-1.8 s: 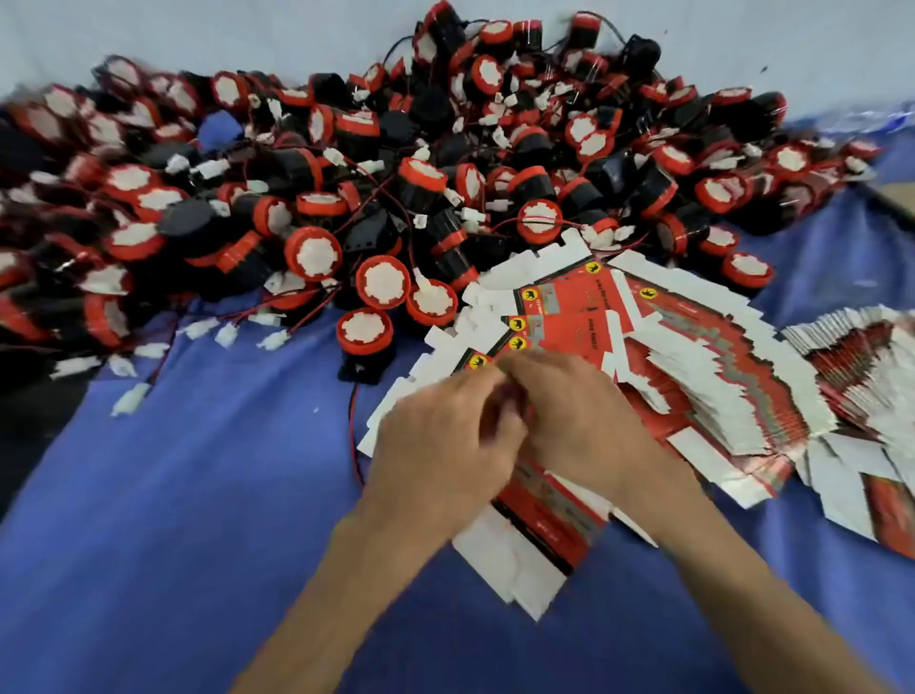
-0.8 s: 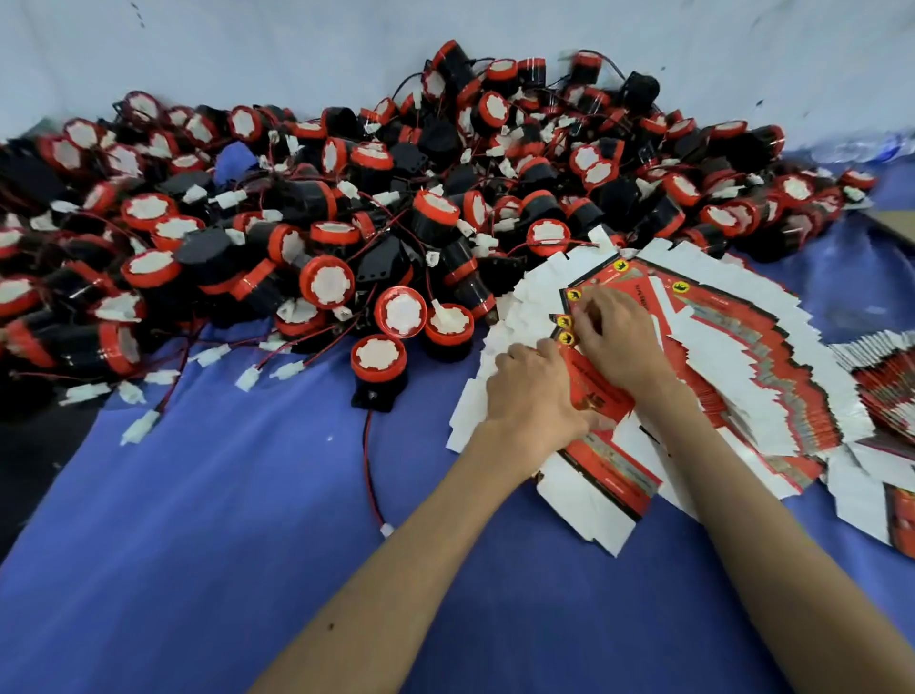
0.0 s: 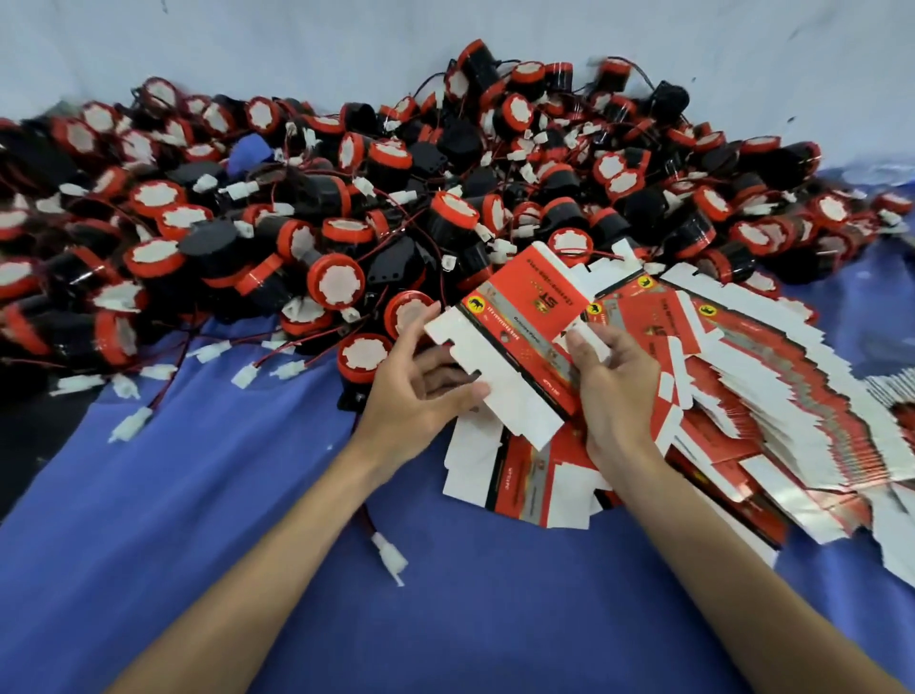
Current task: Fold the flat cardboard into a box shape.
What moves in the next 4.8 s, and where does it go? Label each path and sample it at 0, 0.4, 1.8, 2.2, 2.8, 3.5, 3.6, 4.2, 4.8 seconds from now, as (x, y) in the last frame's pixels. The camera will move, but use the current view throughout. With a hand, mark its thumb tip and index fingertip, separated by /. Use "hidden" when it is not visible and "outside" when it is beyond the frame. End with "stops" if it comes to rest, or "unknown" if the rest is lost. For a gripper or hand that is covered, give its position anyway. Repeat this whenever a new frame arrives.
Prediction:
red and white cardboard box: (518, 336) (492, 335) (492, 391) (495, 407) (539, 384) (526, 485) (525, 499) (510, 527) (506, 527)
left hand: (485, 388)/(452, 314) (460, 381)/(470, 344) (472, 380)/(491, 366) (474, 427)/(493, 392) (526, 393)/(504, 319) (506, 400)/(483, 327) (513, 408)/(500, 341) (472, 466)/(462, 436) (467, 454)/(499, 423)
right hand: (567, 329)/(572, 323) (529, 348)/(549, 308) (499, 418)/(541, 321) (518, 454)/(542, 317) (517, 439)/(560, 318) (551, 401)/(550, 351) (553, 400)/(543, 373) (542, 465)/(531, 432) (536, 447)/(520, 405)

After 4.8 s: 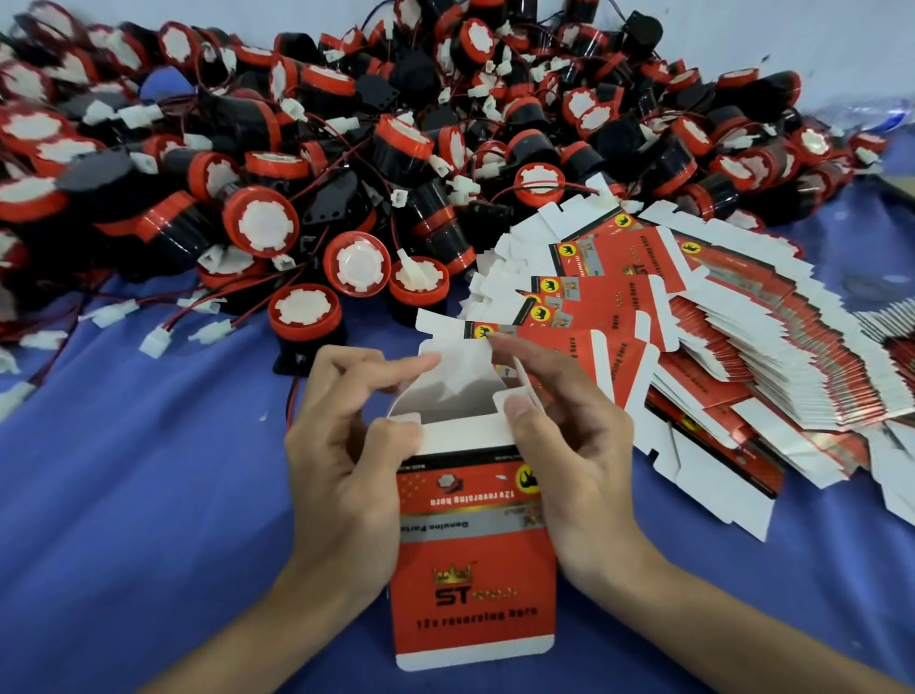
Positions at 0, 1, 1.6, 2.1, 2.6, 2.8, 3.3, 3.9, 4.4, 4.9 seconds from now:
red and white cardboard box: (469, 494) (470, 498) (454, 472) (461, 475) (464, 486) (464, 487) (466, 498) (447, 367) (445, 378) (374, 406)
left hand: (415, 408)/(456, 369) (424, 413)/(490, 398) (371, 372)/(414, 406) (444, 396)/(424, 410) (455, 382)/(450, 395) (452, 386)/(445, 396) (484, 397)/(481, 431) (394, 279)/(405, 298) (488, 476)/(421, 267) (340, 387)/(362, 372)
right hand: (503, 397)/(482, 346) (498, 392)/(477, 381) (469, 396)/(441, 344) (478, 387)/(451, 390) (483, 380)/(456, 385) (489, 386)/(466, 396) (491, 384)/(476, 408) (570, 300)/(501, 282) (402, 449)/(464, 311) (466, 344)/(462, 287)

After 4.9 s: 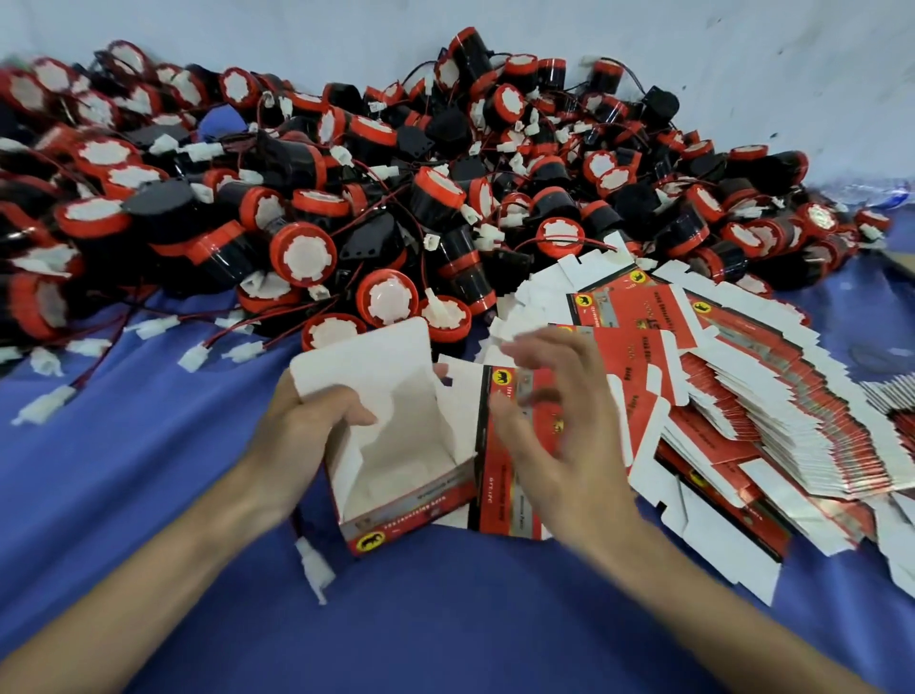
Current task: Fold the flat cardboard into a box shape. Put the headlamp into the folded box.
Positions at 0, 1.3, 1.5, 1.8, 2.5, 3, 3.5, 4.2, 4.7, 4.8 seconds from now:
red and white cardboard box: (396, 436) (441, 436) (438, 436) (440, 434) (435, 412) (454, 421) (458, 434) (455, 426) (457, 415) (453, 413)
red and black headlamp with wire: (446, 322) (545, 447) (551, 453) (549, 450) (434, 431) (450, 457) (459, 447) (437, 445) (443, 449) (444, 449)
left hand: (366, 416)/(389, 403) (460, 509)/(470, 391) (455, 506)/(460, 388) (461, 511)/(459, 381) (471, 515)/(417, 384) (460, 525)/(431, 397) (458, 523)/(423, 407) (461, 464)/(446, 428) (462, 464)/(460, 381) (467, 470)/(463, 367)
right hand: (489, 385)/(489, 331) (496, 476)/(499, 351) (551, 504)/(531, 359) (518, 507)/(532, 419) (437, 478)/(421, 369) (433, 502)/(478, 426) (407, 474)/(508, 465) (531, 616)/(512, 428) (524, 455)/(495, 430) (484, 438)/(442, 408)

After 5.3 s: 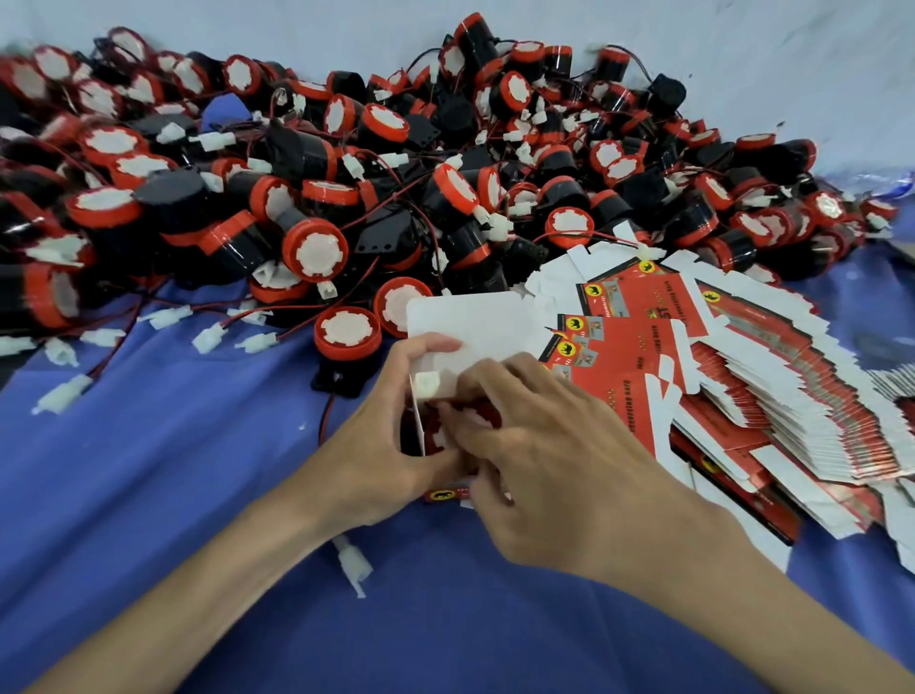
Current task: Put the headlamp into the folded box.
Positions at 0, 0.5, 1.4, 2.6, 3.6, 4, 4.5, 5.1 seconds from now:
red and white cardboard box: (465, 393) (466, 397) (482, 393) (500, 398) (507, 399) (510, 405) (515, 394) (509, 397)
red and black headlamp with wire: (452, 428) (452, 432) (477, 421) (499, 433) (512, 427) (522, 442) (522, 413) (510, 423)
left hand: (483, 456)/(469, 343) (456, 451)/(438, 378) (453, 409)/(460, 410) (476, 422)/(474, 435) (478, 432)/(488, 436) (509, 478)/(485, 425) (509, 489)/(476, 399) (500, 491)/(486, 358)
right hand: (475, 458)/(455, 452) (449, 430)/(455, 438) (444, 432)/(471, 395) (476, 447)/(466, 424) (491, 438)/(469, 430) (487, 439)/(471, 408) (492, 439)/(468, 384) (469, 440)/(473, 406)

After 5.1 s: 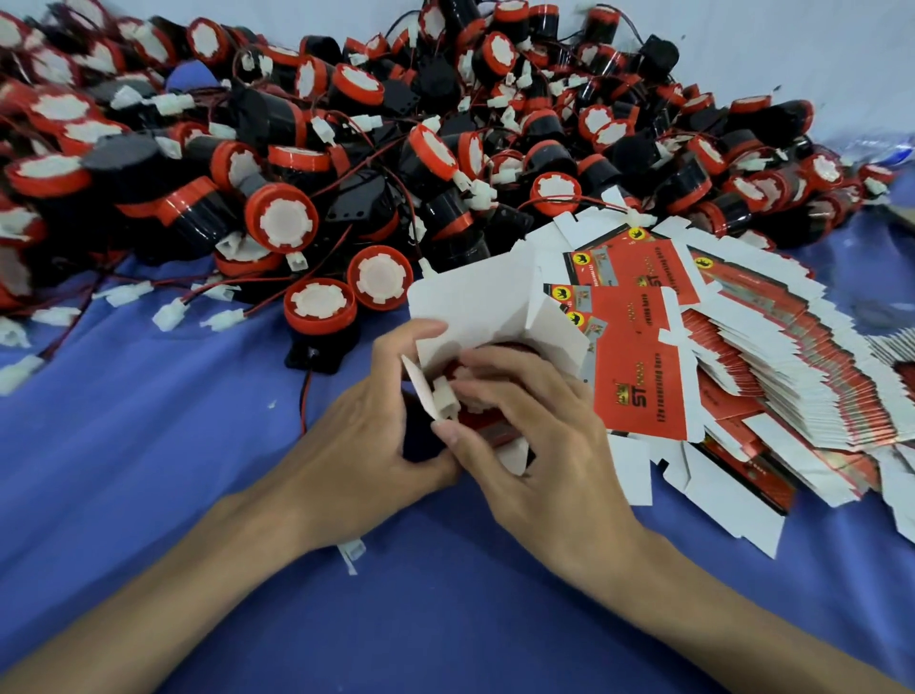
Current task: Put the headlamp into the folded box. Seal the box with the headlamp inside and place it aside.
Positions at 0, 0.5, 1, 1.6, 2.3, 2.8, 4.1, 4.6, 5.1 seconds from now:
red and white cardboard box: (486, 365) (479, 361) (485, 355) (484, 362) (456, 361) (462, 397) (462, 393) (452, 396) (153, 396)
red and black headlamp with wire: (489, 393) (482, 376) (483, 376) (479, 387) hidden hidden hidden hidden hidden
red and white cardboard box: (612, 392) (612, 392) (612, 392) (612, 392) (612, 392) (612, 392) (612, 392) (612, 392) (603, 418)
left hand: (478, 465)/(458, 322) (466, 448)/(452, 393) (472, 446)/(449, 399) (470, 452)/(452, 344) (450, 384)/(467, 334) (446, 379)/(454, 368) (447, 403)/(461, 350) (455, 416)/(464, 355) (329, 352)/(356, 327)
right hand: (444, 412)/(451, 377) (466, 420)/(455, 376) (484, 429)/(477, 384) (475, 438)/(467, 441) (496, 390)/(476, 368) (507, 345)/(501, 356) (493, 391)/(485, 371) (490, 394)/(481, 364) (518, 381)/(579, 281)

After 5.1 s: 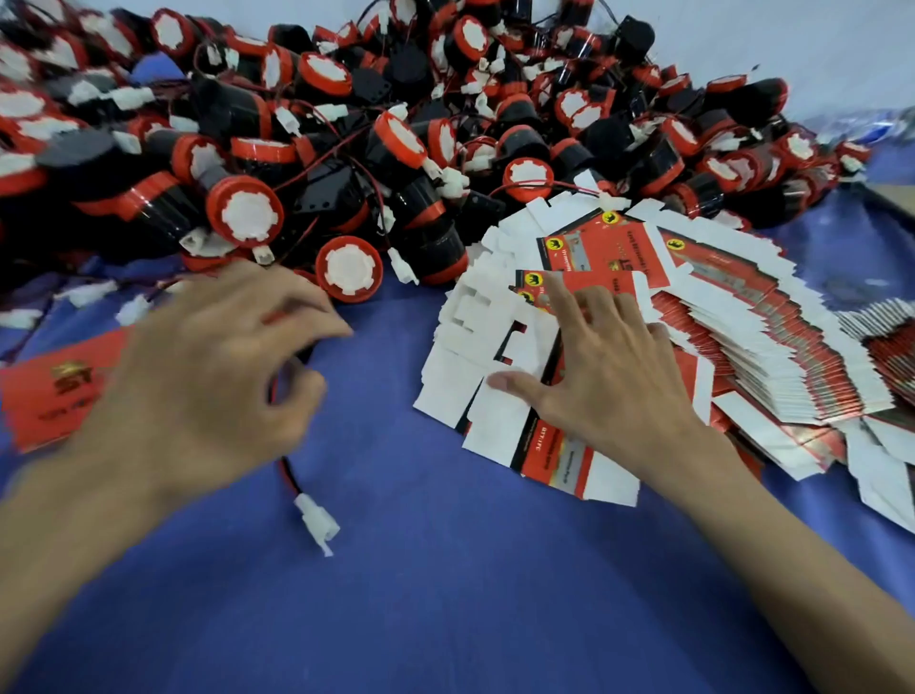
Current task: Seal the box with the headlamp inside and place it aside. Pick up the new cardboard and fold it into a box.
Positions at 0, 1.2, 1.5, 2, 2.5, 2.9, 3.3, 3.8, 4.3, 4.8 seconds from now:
red and white cardboard box: (565, 401) (444, 385) (431, 403) (416, 411) (426, 411) (428, 413) (417, 427) (421, 424) (422, 457) (467, 432)
left hand: (291, 345)/(321, 319) (382, 321)/(429, 343) (410, 373)/(445, 331) (374, 407)/(425, 367) (425, 412)/(461, 369) (424, 425)/(450, 363) (429, 416)/(448, 345) (400, 348)/(409, 310) (405, 372)/(433, 344) (416, 367)/(442, 329)
right hand: (488, 368)/(548, 266) (413, 500)/(447, 281) (423, 516)/(438, 297) (403, 527)/(426, 304) (385, 540)/(424, 297) (396, 501)/(460, 275) (388, 572)/(411, 303) (421, 492)/(387, 358) (415, 527)/(352, 405) (444, 424)/(436, 352)

